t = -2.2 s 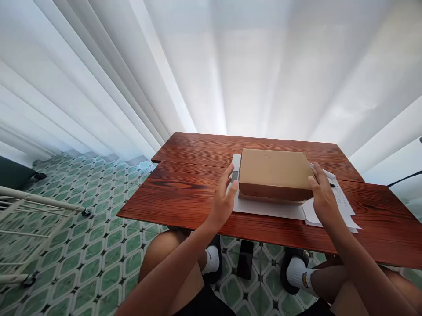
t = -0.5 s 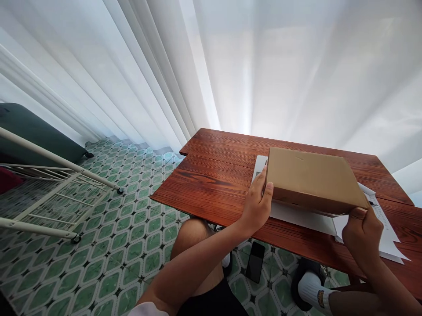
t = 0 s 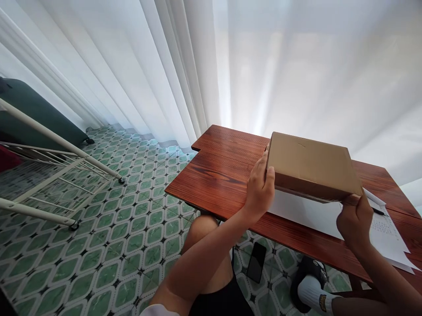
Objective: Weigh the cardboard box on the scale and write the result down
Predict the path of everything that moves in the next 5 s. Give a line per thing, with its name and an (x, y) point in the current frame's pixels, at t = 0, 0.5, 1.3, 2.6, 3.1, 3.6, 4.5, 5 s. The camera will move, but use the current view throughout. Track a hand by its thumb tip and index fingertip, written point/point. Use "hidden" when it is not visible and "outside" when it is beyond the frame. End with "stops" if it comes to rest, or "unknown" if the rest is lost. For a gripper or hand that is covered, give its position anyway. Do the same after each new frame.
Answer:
brown cardboard box: (312, 167) (268, 151) (250, 159) (250, 162) (238, 160) stops
left hand: (270, 167)/(270, 150) (232, 150)/(235, 137) (218, 150)/(221, 140) (228, 155)/(237, 138) (306, 217)/(306, 218) (320, 260)/(311, 256) (382, 295)/(376, 285) (408, 280)/(418, 276)
right hand: (352, 192)/(342, 196) (302, 172)/(297, 160) (274, 170)/(273, 164) (267, 176)/(270, 165) (308, 196)/(300, 204) (331, 220)/(333, 233) (347, 213)/(349, 224) (397, 213)/(391, 206)

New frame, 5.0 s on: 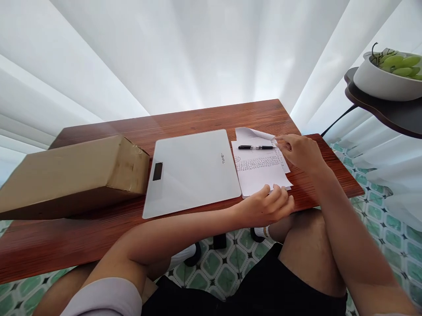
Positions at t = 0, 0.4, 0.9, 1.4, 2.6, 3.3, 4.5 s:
black pen: (256, 147) (256, 147) (264, 168) (262, 167) (260, 164) (260, 164) (273, 166)
left hand: (282, 206)/(289, 197) (279, 205)/(288, 197) (279, 205)/(285, 196) (280, 206)/(277, 210) stops
right hand: (278, 146)/(276, 140) (268, 148)/(267, 145) (256, 155)/(260, 154) (237, 167)/(244, 172) (239, 164)/(247, 171) (240, 163)/(247, 171) (246, 156)/(252, 165)

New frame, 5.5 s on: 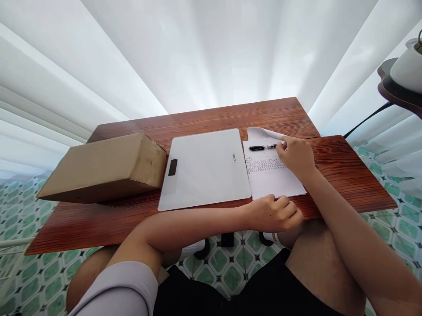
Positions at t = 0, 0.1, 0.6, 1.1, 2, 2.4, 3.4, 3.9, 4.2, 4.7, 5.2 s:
brown cardboard box: (105, 169) (105, 169) (105, 169) (105, 169) (105, 169) (105, 169) (110, 172) (102, 173) (94, 168) (94, 154) (140, 146)
left hand: (291, 211)/(288, 213) (291, 210)/(288, 213) (274, 226)/(278, 219) (206, 206)/(209, 203) (103, 185)/(114, 171) (28, 175)/(33, 157) (52, 180)/(63, 179) (43, 182)/(57, 179) (23, 181)/(32, 169) outside (77, 183)/(27, 157)
right hand: (280, 143)/(279, 146) (279, 139)/(279, 149) (251, 156)/(256, 165) (251, 159)/(253, 164) (242, 177)/(240, 182) (167, 172)/(168, 164) (127, 187)/(142, 149) (125, 187)/(132, 147) (123, 183)/(128, 152) (144, 174)/(151, 140) (190, 170)/(197, 138)

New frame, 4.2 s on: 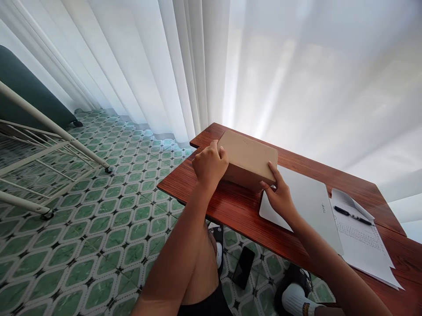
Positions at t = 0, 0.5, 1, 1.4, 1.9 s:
brown cardboard box: (245, 160) (271, 158) (309, 171) (333, 183) (334, 194)
left hand: (220, 149)/(216, 142) (245, 151)/(242, 140) (280, 175)/(281, 154) (295, 187)/(303, 170) (291, 187)/(292, 179)
right hand: (262, 181)/(269, 162) (289, 186)/(298, 166) (328, 203)/(337, 185) (350, 218)/(366, 202) (357, 222)/(364, 205)

